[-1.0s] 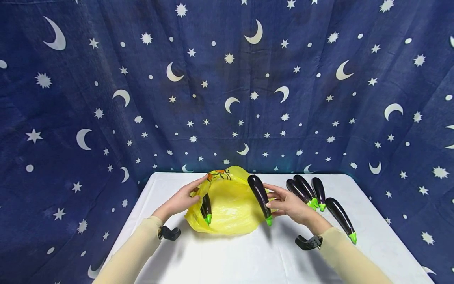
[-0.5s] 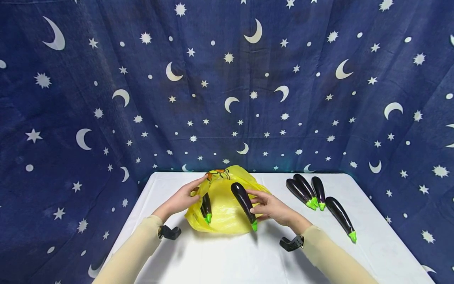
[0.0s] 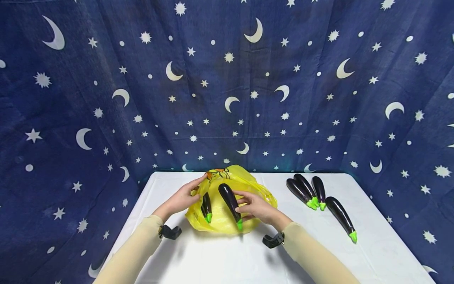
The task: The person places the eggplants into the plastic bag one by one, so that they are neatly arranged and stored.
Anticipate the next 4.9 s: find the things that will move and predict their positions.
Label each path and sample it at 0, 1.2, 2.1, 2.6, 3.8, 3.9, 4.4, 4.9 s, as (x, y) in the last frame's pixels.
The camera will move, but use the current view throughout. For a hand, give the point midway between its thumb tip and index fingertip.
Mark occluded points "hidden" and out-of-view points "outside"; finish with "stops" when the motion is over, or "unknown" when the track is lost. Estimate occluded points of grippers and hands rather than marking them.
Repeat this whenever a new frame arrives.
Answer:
purple eggplant with green stem: (231, 204) (216, 199) stops
right hand: (235, 202) (218, 197) (215, 197) (216, 198) (224, 201) (224, 202) (237, 199) (259, 192)

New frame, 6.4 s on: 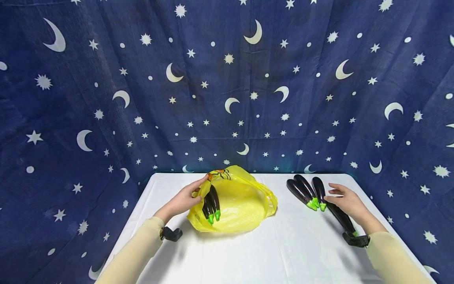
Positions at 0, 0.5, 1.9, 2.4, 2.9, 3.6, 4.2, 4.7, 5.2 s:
right hand: (330, 192) (339, 195) (350, 214) (350, 215) stops

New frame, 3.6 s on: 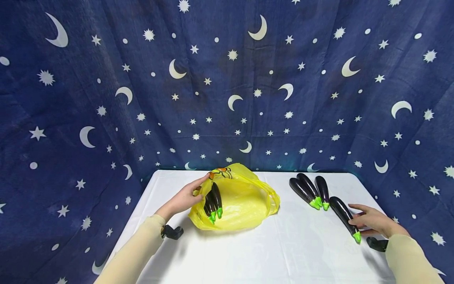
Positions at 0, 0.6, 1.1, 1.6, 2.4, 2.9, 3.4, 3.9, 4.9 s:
purple eggplant with green stem: (345, 217) (345, 217) (345, 217) (345, 217) (344, 217) (344, 217) (345, 217) (343, 210) (311, 202)
right hand: (354, 216) (353, 215) (352, 215) (351, 216) (350, 217) (350, 216) (351, 216) (350, 208) (316, 201)

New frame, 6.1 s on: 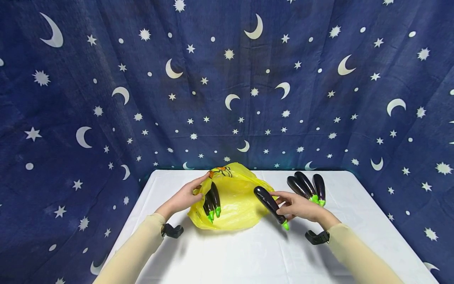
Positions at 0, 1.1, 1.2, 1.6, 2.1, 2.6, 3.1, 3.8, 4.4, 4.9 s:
purple eggplant with green stem: (272, 205) (238, 203) (236, 202) (229, 197) (225, 195) (223, 194) stops
right hand: (275, 205) (240, 202) (239, 201) (232, 196) (228, 192) stops

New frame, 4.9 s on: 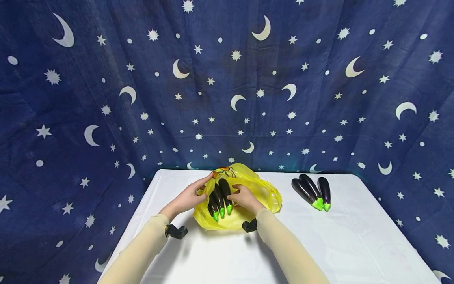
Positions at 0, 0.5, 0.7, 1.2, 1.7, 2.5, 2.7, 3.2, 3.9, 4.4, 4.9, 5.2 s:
right hand: (231, 193) (232, 193) (232, 193) (237, 196) (244, 196) (283, 188) (291, 190) (314, 191) (332, 194) stops

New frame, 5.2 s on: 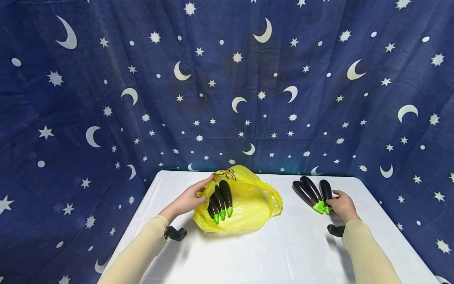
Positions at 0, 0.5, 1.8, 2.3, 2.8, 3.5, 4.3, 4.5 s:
purple eggplant with green stem: (326, 195) (333, 202) (336, 207) (335, 207) (336, 207) (334, 195) (303, 194) (297, 194)
right hand: (336, 197) (341, 203) (342, 207) (341, 205) (342, 205) (339, 196) (310, 193) (304, 194)

